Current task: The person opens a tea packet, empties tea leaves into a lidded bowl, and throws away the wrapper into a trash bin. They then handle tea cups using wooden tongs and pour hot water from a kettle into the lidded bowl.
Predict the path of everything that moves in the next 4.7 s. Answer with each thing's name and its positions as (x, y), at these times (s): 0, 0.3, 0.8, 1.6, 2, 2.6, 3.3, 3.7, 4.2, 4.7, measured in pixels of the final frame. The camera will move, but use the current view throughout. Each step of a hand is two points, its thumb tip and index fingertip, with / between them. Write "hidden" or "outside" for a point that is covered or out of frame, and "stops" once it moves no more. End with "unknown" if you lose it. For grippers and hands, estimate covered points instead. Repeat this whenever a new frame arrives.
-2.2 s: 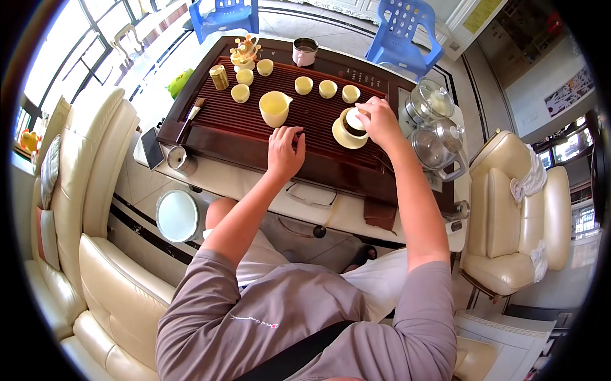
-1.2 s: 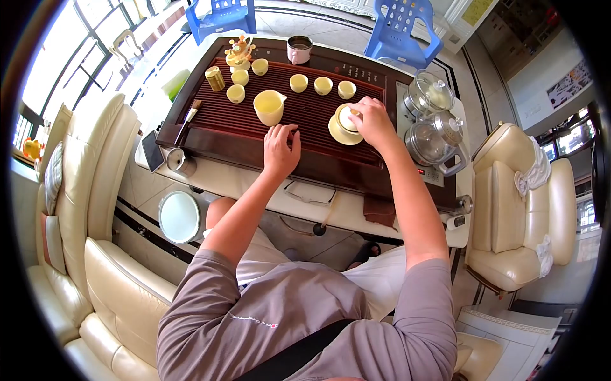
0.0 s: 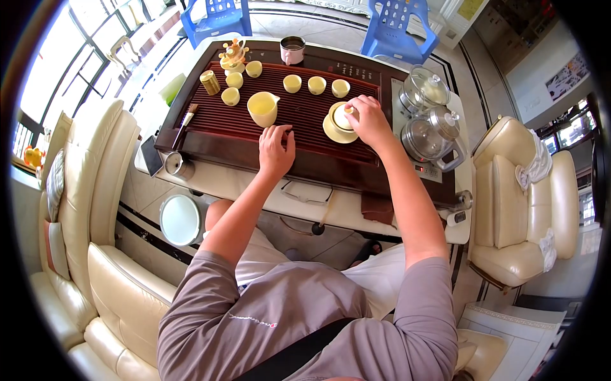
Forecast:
cream gaiwan lid: (345, 115) (345, 116) (345, 116) (345, 118) (345, 115) (304, 86) (281, 91) (280, 92) (292, 70) (317, 68)
cream gaiwan bowl: (343, 122) (343, 122) (343, 122) (342, 122) (343, 120) (302, 91) (284, 94) (285, 95) (297, 73) (321, 71)
left hand: (291, 134)/(290, 128) (291, 134)/(290, 129) (291, 133)/(290, 128) (291, 133)/(290, 128) (293, 135)/(292, 129) (300, 147)/(302, 141) unknown
right hand: (346, 114)/(349, 109) (346, 116)/(350, 111) (335, 130)/(351, 113) (335, 129)/(348, 112) (336, 127)/(349, 110) (298, 104)/(305, 81) (288, 105)/(280, 83) (288, 104)/(278, 83) (298, 82)/(287, 62) (324, 77)/(315, 58)

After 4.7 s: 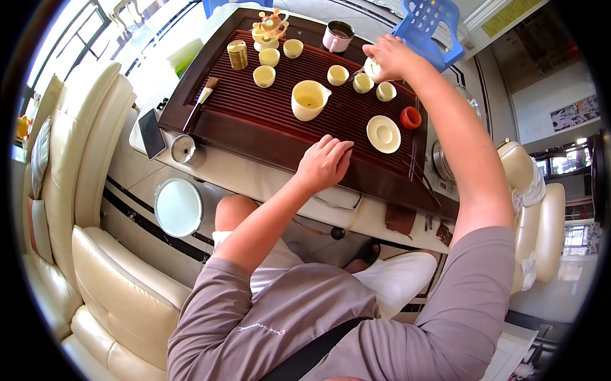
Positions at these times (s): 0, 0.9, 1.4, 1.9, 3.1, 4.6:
cream gaiwan lid: (372, 67) (373, 67) (396, 78) (357, 66) hidden hidden
cream gaiwan bowl: (375, 70) (376, 71) (399, 82) (359, 70) hidden hidden
right hand: (379, 79)/(371, 55) (383, 78)/(368, 55) (406, 89)/(389, 66) (365, 78)/(348, 55) (394, 85)/(380, 65) (363, 82)/(349, 65)

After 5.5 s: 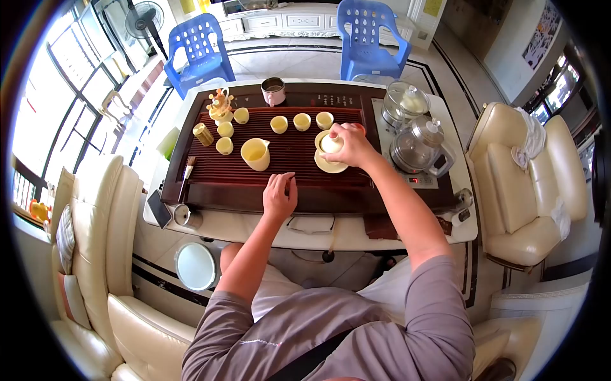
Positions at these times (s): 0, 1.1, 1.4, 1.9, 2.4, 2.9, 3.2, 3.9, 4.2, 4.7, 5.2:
wooden tongs: (370, 173) (370, 173) (370, 173) (370, 173) (380, 172) (374, 133) (343, 117) (328, 122) (310, 142) (305, 143) (320, 123)
small yellow teacup: (325, 120) (325, 120) (325, 120) (325, 120) (325, 120) (325, 120) (325, 120) (314, 120) (299, 140) (298, 142) (304, 125)
right hand: (324, 157)/(334, 138) (331, 147)/(338, 144) (331, 147)/(338, 145) (371, 155)/(380, 156) (382, 178)/(389, 172) (379, 140)/(385, 135) (340, 120)/(347, 116) (328, 125)/(335, 123) (317, 139)/(319, 141) (312, 140)/(314, 142) (319, 123)/(329, 126)

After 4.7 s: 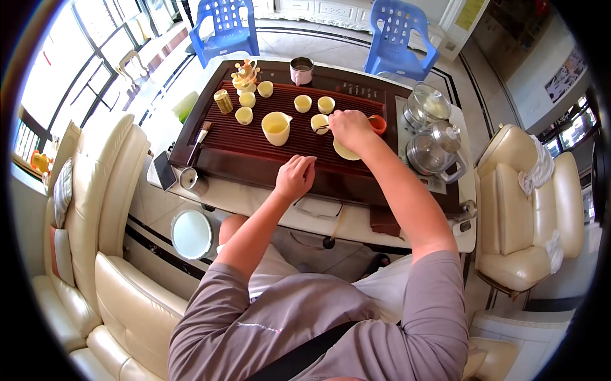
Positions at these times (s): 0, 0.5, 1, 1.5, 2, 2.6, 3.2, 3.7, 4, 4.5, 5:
wooden tongs: (327, 126) (345, 109) (357, 108) (362, 105) (355, 106) (329, 109) (328, 111) (328, 111) (337, 96) (353, 92) (328, 105)
small yellow teacup: (320, 124) (328, 108) (335, 95) (349, 103) (347, 108) hidden hidden hidden (345, 107) stops
small yellow teacup: (326, 105) (326, 105) (326, 105) (326, 105) (326, 105) (323, 106) (325, 109) (322, 111) (321, 98) (334, 79) (325, 102)
right hand: (335, 124)/(337, 126) (345, 108)/(354, 113) (357, 104)/(355, 113) (362, 104)/(369, 111) (359, 107)/(361, 108) (336, 106)/(338, 110) (335, 109)/(337, 112) (337, 108)/(338, 109) (338, 98)/(346, 108) (356, 89)/(353, 98) (335, 105)/(339, 107)

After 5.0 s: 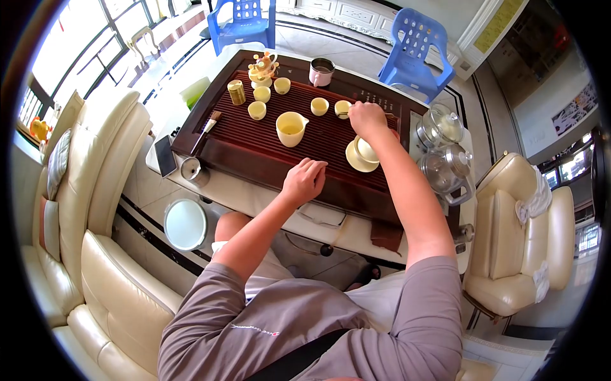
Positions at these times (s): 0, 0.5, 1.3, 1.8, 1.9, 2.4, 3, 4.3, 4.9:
wooden tongs: (347, 112) (330, 104) (321, 113) (320, 117) (319, 115) (328, 103) (340, 98) (342, 152) (378, 190)
small yellow teacup: (319, 106) (319, 106) (316, 109) (316, 114) (316, 112) (313, 103) (324, 82) (318, 106) (318, 106)
left hand: (322, 168)/(326, 163) (321, 169)/(325, 164) (320, 169)/(324, 165) (320, 169)/(324, 164) (321, 169)/(324, 165) (321, 169)/(324, 164) (321, 170)/(325, 165) (310, 158)/(298, 145) (305, 138)/(286, 119)
right hand: (354, 113)/(356, 116) (340, 105)/(341, 105) (328, 111)/(330, 114) (328, 113)/(330, 117) (328, 114)/(330, 117) (327, 105)/(335, 110) (340, 95)/(336, 103) (343, 161)/(351, 160) (377, 201)/(384, 192)

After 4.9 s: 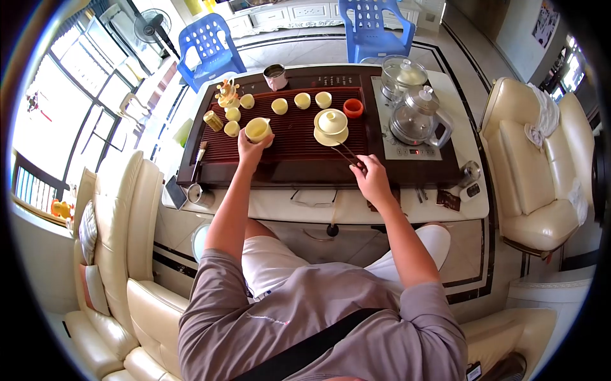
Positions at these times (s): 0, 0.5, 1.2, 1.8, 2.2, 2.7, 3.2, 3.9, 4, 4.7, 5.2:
wooden tongs: (349, 156) (362, 161) (360, 160) stops
left hand: (273, 136)/(254, 127) (278, 138)/(258, 121) (277, 139)/(265, 134) (278, 137)/(265, 131) (269, 135)/(251, 123) (269, 141)/(257, 117) (266, 145)/(260, 119) (263, 141)/(266, 113) (261, 139)/(267, 113) (255, 135)/(260, 114) (252, 137)/(258, 117)
right hand: (353, 167)/(357, 157) (365, 172)/(370, 161) (362, 173)/(367, 162) stops

